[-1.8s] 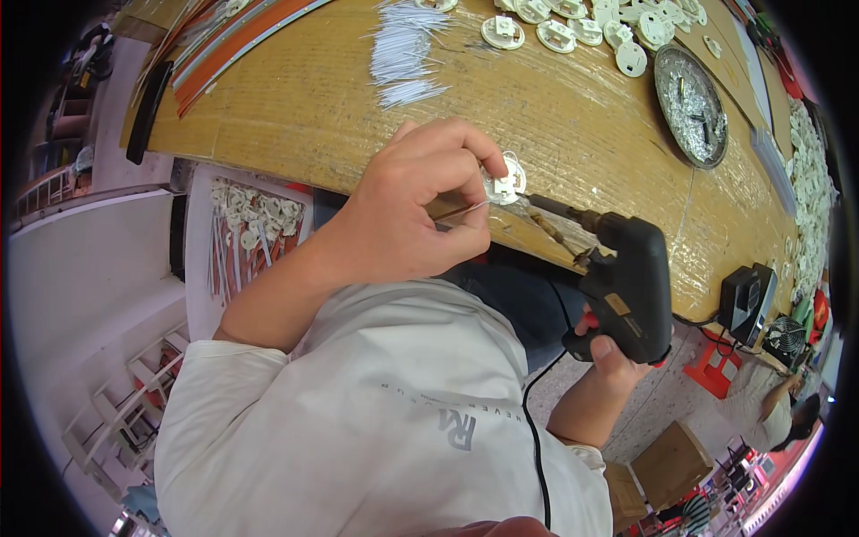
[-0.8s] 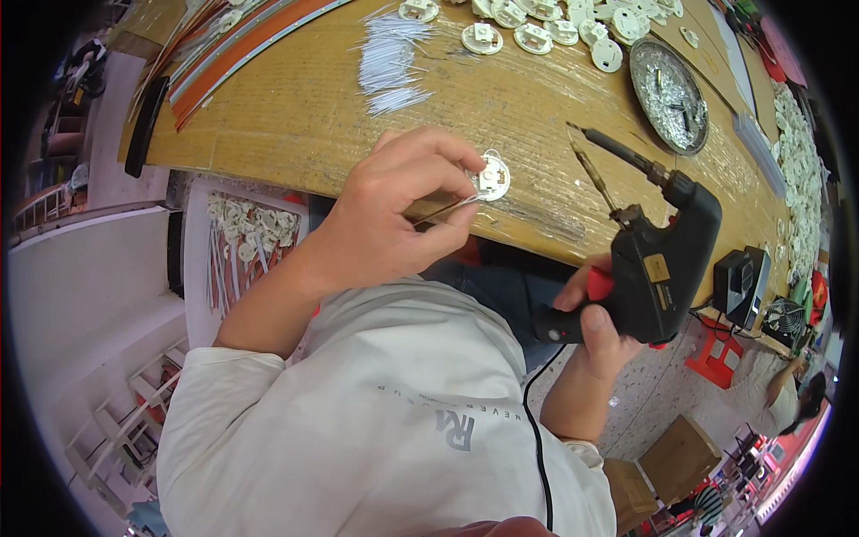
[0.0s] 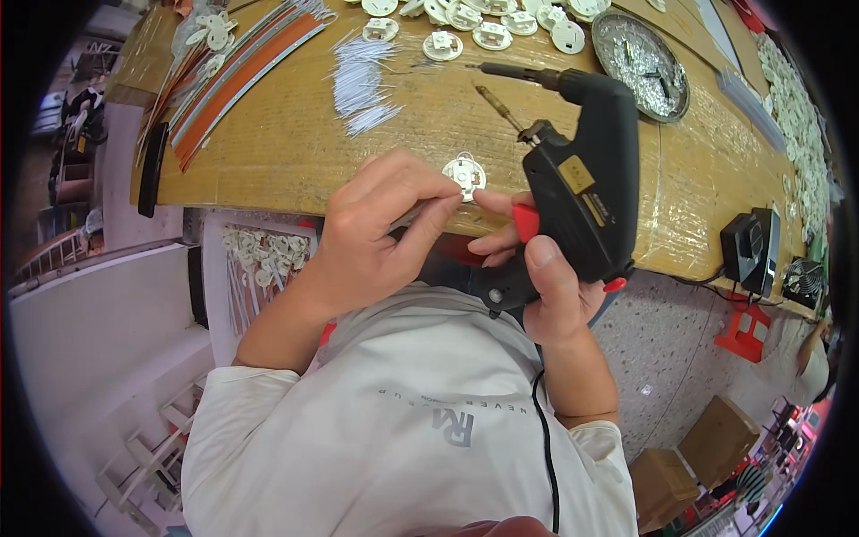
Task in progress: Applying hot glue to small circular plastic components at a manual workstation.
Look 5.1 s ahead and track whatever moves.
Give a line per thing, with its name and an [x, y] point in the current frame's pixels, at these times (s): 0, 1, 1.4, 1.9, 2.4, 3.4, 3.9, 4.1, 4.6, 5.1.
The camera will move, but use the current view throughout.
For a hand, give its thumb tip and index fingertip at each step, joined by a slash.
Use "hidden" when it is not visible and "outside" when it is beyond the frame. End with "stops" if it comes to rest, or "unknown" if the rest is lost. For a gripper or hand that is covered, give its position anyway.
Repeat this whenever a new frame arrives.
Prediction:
black soldering gun with red trigger: [585, 181] [659, 206] [653, 208] [651, 214] [587, 256] [570, 260] [589, 262] [588, 262] [601, 262] [622, 246]
round white plastic disc: [464, 177] [471, 180] [469, 180] [468, 180] [472, 180] [472, 181] [470, 180] [471, 180] [473, 189] [492, 254]
thin flexible LED strip: [403, 222] [426, 198] [427, 196] [426, 200] [427, 200] [427, 201] [424, 202] [426, 202] hidden hidden
left hand: [448, 202]/[456, 190] [455, 183]/[461, 177] [458, 180]/[461, 173] [454, 181]/[457, 174] [459, 181]/[464, 176] [458, 185]/[462, 180] [453, 179]/[460, 173] [458, 185]/[461, 178] [451, 184]/[458, 178] [474, 250]/[474, 237]
right hand: [533, 239]/[521, 186] [620, 252]/[591, 201] [621, 256]/[588, 197] [623, 264]/[587, 206] [572, 309]/[546, 267] [551, 309]/[534, 286] [568, 315]/[545, 283] [567, 312]/[545, 282] [579, 313]/[550, 271] [512, 285]/[547, 223]

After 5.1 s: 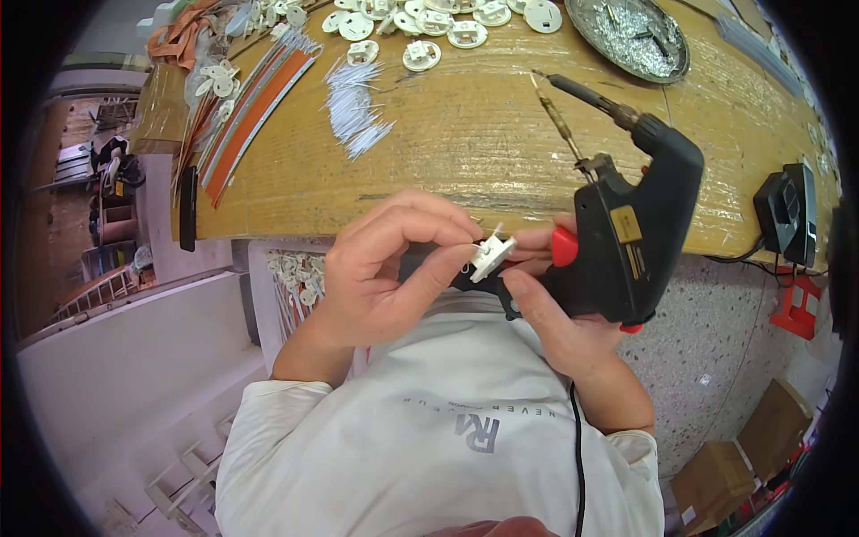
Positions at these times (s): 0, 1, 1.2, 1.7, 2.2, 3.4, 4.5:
black soldering gun with red trigger: [634, 228] [720, 145] [718, 144] [697, 137] [686, 147] [684, 149] [691, 147]
round white plastic disc: [362, 54] [362, 54] [362, 54] [362, 54] [342, 28] [444, 172] [444, 172]
left hand: [469, 253]/[467, 240] [273, 274]/[270, 270] [287, 288]/[283, 284] [327, 66]/[317, 64] [351, 37]/[333, 28] [374, 85]/[379, 91] [415, 184]/[408, 182]
right hand: [521, 284]/[548, 214] [692, 186]/[667, 143] [685, 185]/[661, 144] [680, 186]/[645, 140] [661, 197]/[640, 146] [658, 197]/[643, 145] [662, 201]/[637, 150]

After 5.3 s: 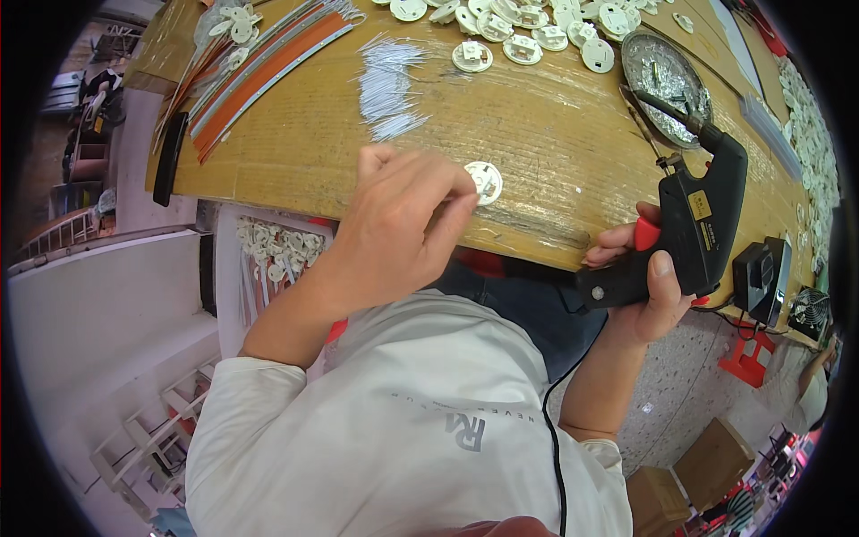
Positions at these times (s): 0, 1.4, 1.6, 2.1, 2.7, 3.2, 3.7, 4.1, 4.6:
black soldering gun with red trigger: [701, 215] [619, 263] [618, 262] [609, 266] [597, 266] [592, 266] [591, 266] [592, 265] [612, 265]
left hand: [469, 202]/[466, 202] [462, 193]/[468, 188] stops
right hand: [663, 253]/[647, 202] [600, 317]/[604, 253] [594, 314]/[602, 252] [583, 321]/[594, 258] [578, 321]/[566, 275] [573, 319]/[561, 285] [575, 318]/[561, 284] [574, 317]/[563, 280] [590, 322]/[580, 277]

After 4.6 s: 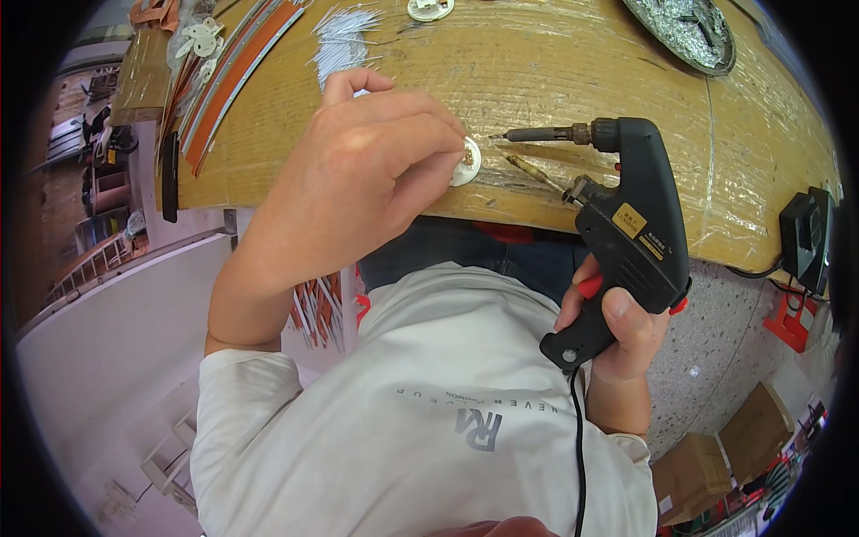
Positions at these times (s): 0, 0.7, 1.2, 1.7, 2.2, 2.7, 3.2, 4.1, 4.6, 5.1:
black soldering gun with red trigger: [638, 226] [653, 222] [672, 218] [673, 217] [653, 221] [649, 211] [684, 223] [621, 248] [669, 250] [665, 244]
round white plastic disc: [466, 161] [455, 157] [448, 161] [450, 154] [455, 153] [457, 151] [455, 160] stops
left hand: [448, 154]/[451, 150] [442, 181]/[451, 125] [435, 179]/[443, 116] [451, 173]/[445, 148] [451, 172]/[455, 164] [457, 182]/[455, 175] [452, 187]/[449, 187] [447, 193]/[437, 197] stops
right hand: [614, 299]/[600, 242] [630, 293]/[606, 243] [652, 286]/[619, 245] [659, 285]/[623, 239] [610, 294]/[606, 214] [598, 285]/[600, 203] [633, 293]/[646, 212] [601, 316]/[609, 280] [619, 327]/[659, 219] [625, 319]/[648, 226]

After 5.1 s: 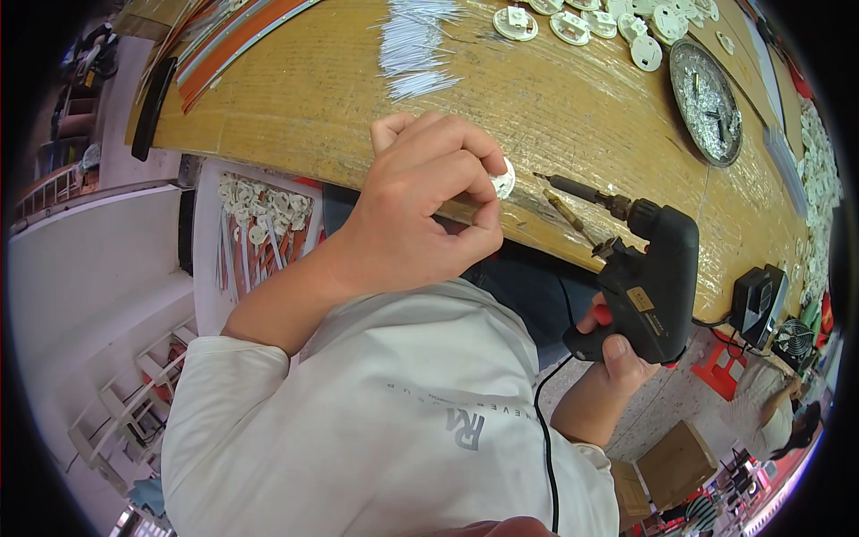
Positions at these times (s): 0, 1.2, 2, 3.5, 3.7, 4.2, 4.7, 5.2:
black soldering gun with red trigger: [650, 289] [691, 254] [691, 263] [638, 257] [651, 282] [617, 298] [610, 297] [628, 297]
round white plastic disc: [502, 179] [515, 183] stops
thin flexible LED strip: hidden hidden [280, 304] [462, 273] [449, 228] [463, 219] stops
left hand: [477, 203]/[481, 205] [503, 172]/[502, 133] [359, 55]/[363, 36] [501, 270]/[508, 261] [488, 211]/[493, 210] [487, 206]/[490, 209] stops
right hand: [611, 344]/[634, 271] [651, 303]/[648, 248] [647, 304]/[650, 242] [537, 282]/[571, 223] [600, 321]/[621, 259] [591, 342]/[598, 309] [583, 345]/[594, 308] [600, 339]/[600, 325]

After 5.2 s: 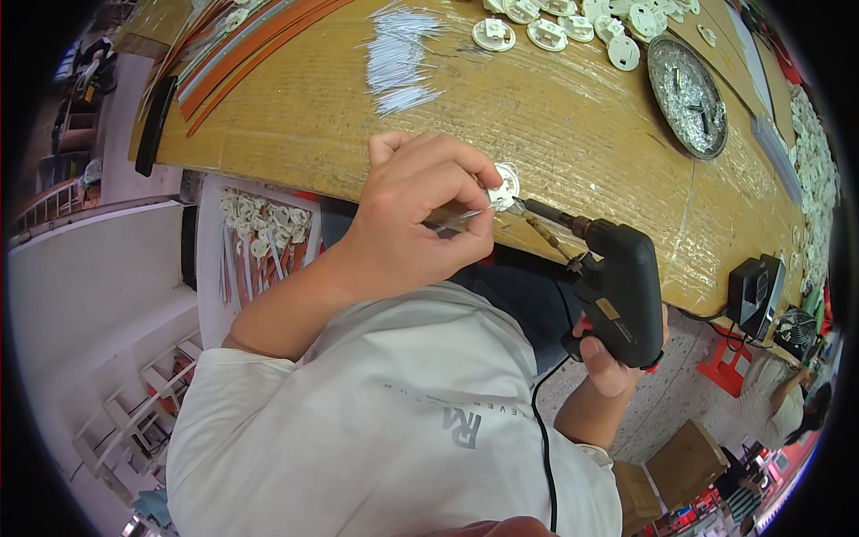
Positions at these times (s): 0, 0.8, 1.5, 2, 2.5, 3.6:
black soldering gun with red trigger: [617, 293] [661, 285] [652, 199] [650, 202] [643, 199] [686, 223]
thin flexible LED strip: [454, 222] [444, 233] [449, 221] [407, 274] [423, 274] [443, 275]
left hand: [478, 213]/[472, 216] [486, 223]/[489, 210] [484, 205]/[482, 198] [484, 194]/[487, 188] [490, 191]/[490, 187] [488, 184]/[495, 180]
right hand: [591, 336]/[592, 322] [604, 334]/[608, 260] [602, 257]/[579, 195] [589, 242]/[585, 189] [598, 249]/[578, 189] [643, 271]/[613, 205]

